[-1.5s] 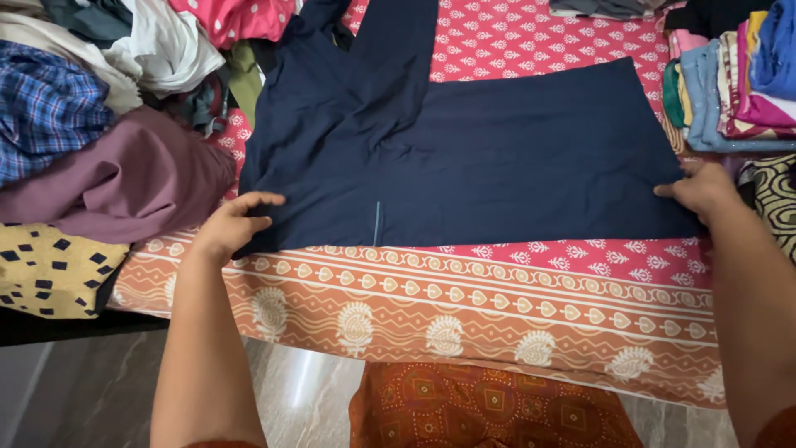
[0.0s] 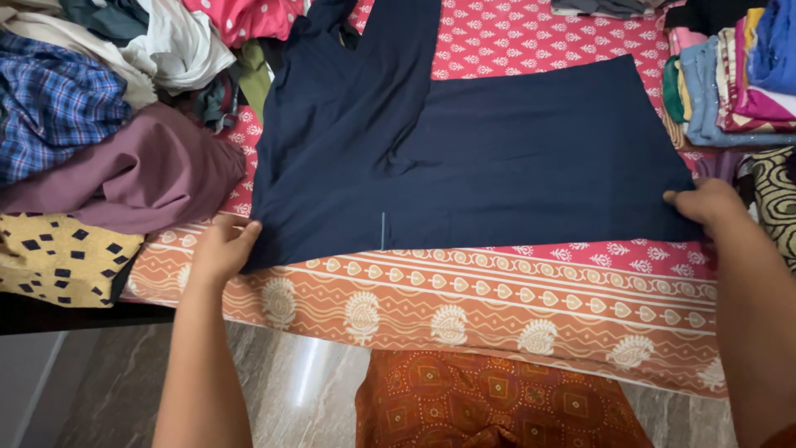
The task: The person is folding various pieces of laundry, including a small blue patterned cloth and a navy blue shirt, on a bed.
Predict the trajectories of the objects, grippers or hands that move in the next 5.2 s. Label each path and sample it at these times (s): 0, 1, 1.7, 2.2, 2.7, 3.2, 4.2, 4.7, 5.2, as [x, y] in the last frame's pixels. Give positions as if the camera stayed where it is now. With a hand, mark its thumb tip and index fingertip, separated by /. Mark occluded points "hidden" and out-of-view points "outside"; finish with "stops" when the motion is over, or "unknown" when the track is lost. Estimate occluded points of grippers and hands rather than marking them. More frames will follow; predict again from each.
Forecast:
navy blue long-sleeved shirt: [460, 164] [462, 161] [454, 163] [440, 160] [438, 158] [442, 159] [445, 170] stops
left hand: [259, 226]/[249, 221] [277, 232]/[259, 225] [426, 179]/[427, 163] [422, 178]/[419, 162] [455, 211]/[446, 182] [462, 238]/[456, 224] [440, 227]/[431, 215] [427, 260]/[423, 247] [422, 259]/[422, 253]
right hand: [670, 195]/[696, 184] [685, 186]/[702, 179] [686, 173]/[704, 150] [651, 184]/[650, 148] [588, 198]/[617, 173] [642, 200]/[669, 196] [666, 227]/[686, 201] [662, 224]/[677, 201] [666, 231]/[688, 206]

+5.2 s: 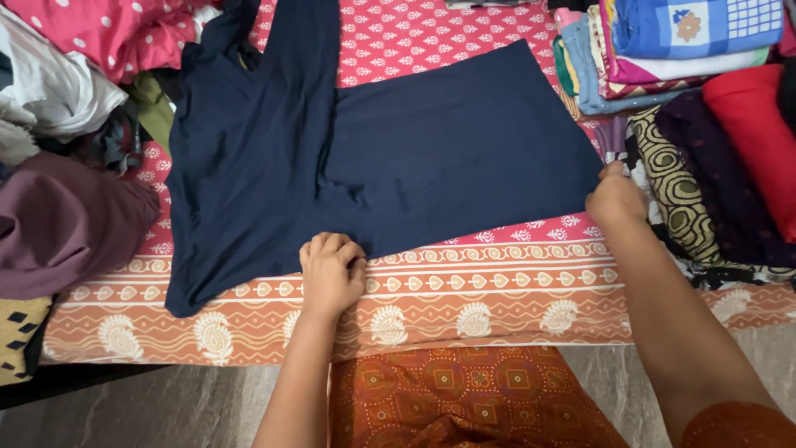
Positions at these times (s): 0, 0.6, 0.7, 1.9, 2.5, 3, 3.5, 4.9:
navy blue long-sleeved shirt: [371, 172] [374, 165] [374, 165] [377, 158] [377, 159] [382, 161] [391, 183] [372, 163]
left hand: [361, 262]/[360, 257] [409, 222]/[378, 188] [410, 221]/[376, 187] [192, 244]/[191, 252] [209, 252]/[202, 260] [186, 244]/[184, 255] [243, 221]/[234, 210] [290, 219]/[252, 223]
right hand: [595, 198]/[611, 172] [485, 184]/[501, 150] [506, 172]/[526, 140] [374, 186]/[376, 181] [351, 245]/[348, 228] [341, 260]/[341, 248] [361, 144]/[366, 126] [488, 79]/[486, 33]

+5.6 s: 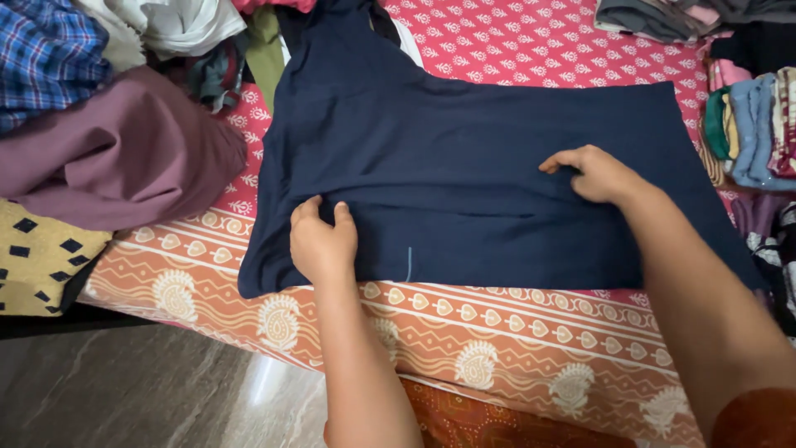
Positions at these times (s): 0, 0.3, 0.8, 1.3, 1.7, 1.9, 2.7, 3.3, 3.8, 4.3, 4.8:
navy blue long-sleeved shirt: [473, 180] [472, 180] [470, 180] [473, 180] [474, 184] [479, 184] [476, 180] [476, 180] [488, 181] [492, 176] [494, 169]
left hand: [341, 204]/[317, 198] [340, 208]/[312, 198] [329, 222]/[294, 186] [322, 217]/[317, 200] [323, 213]/[313, 197] [320, 232]/[296, 204] [428, 213]/[425, 182] [338, 227]/[305, 191] [249, 246]/[233, 238] [233, 245]/[205, 223] [232, 215]/[226, 206]
right hand: [580, 177]/[548, 163] [607, 181]/[600, 159] [719, 221]/[731, 211] [699, 239]/[698, 219] [699, 197]/[712, 168] [753, 194]/[757, 164] [547, 223]/[558, 187] [588, 224]/[616, 197] [575, 271]/[594, 229] stops

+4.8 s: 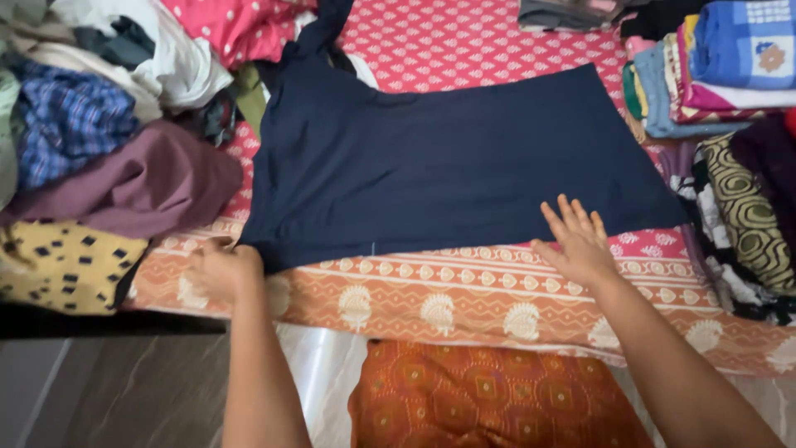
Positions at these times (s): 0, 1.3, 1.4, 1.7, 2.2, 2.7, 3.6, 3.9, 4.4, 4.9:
navy blue long-sleeved shirt: [442, 168] [417, 192] [421, 195] [445, 213] [441, 217] [443, 217] [430, 208] [433, 211] [440, 197] [441, 203]
left hand: [234, 248]/[229, 241] [243, 112]/[234, 104] [259, 147]/[250, 143] [315, 207]/[293, 204] [249, 199]/[254, 196] [310, 210]/[289, 213] [305, 210]/[291, 210] [319, 216]/[304, 213] [321, 225]/[311, 224] [297, 235]/[300, 217]
right hand: [535, 245]/[547, 205] [563, 132]/[582, 119] [578, 144]/[592, 137] [609, 182]/[608, 175] [636, 163]/[641, 158] [637, 195]/[635, 191] [451, 150]/[448, 149] [321, 148]/[324, 133] [455, 46]/outside [516, 379]/[488, 381]

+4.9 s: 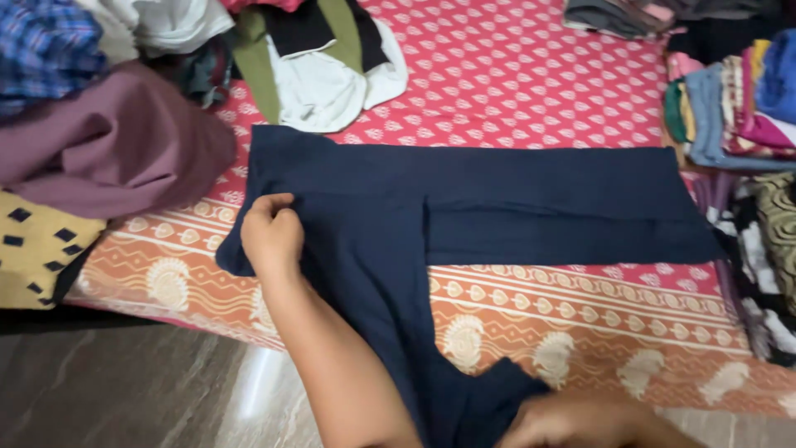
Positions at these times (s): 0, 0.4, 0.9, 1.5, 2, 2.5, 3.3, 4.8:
navy blue long-sleeved shirt: [460, 209] [470, 210] [472, 199] [478, 224] [468, 209] [484, 199] [493, 199] [462, 189]
left hand: [284, 219]/[291, 197] [289, 228]/[281, 201] [301, 242]/[297, 217] [302, 222]/[294, 200] [331, 204]/[317, 175] [410, 198]/[396, 174] [427, 245]/[437, 213] [454, 242]/[419, 198]
right hand: [526, 437]/[490, 429] [606, 230]/[609, 200] [542, 266]/[545, 248] [600, 224]/[593, 166] [655, 170]/[654, 147] [742, 95]/[731, 72] [709, 128]/[689, 101] [611, 273]/[622, 258]

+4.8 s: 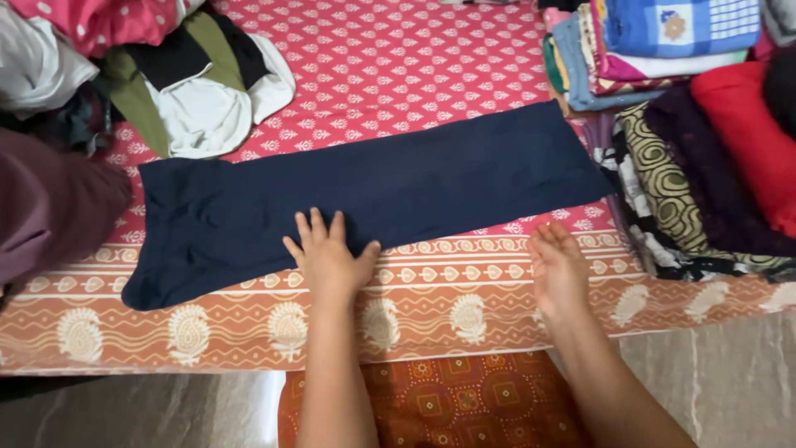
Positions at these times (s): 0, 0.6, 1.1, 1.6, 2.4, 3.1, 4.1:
navy blue long-sleeved shirt: [373, 193] [372, 198] [458, 214] [398, 204] [372, 226] [429, 240] [424, 240]
left hand: [377, 246]/[335, 212] [353, 263]/[340, 217] [435, 274]/[431, 229] [213, 227]/[264, 219] [270, 262]/[236, 248] [418, 228]/[383, 192] [301, 179]/[296, 187]
right hand: [540, 239]/[549, 222] [562, 144]/[547, 136] [684, 51]/[637, 29] [323, 236]/[348, 195] [467, 222]/[487, 197] [538, 243]/[545, 213] [449, 235]/[465, 195]

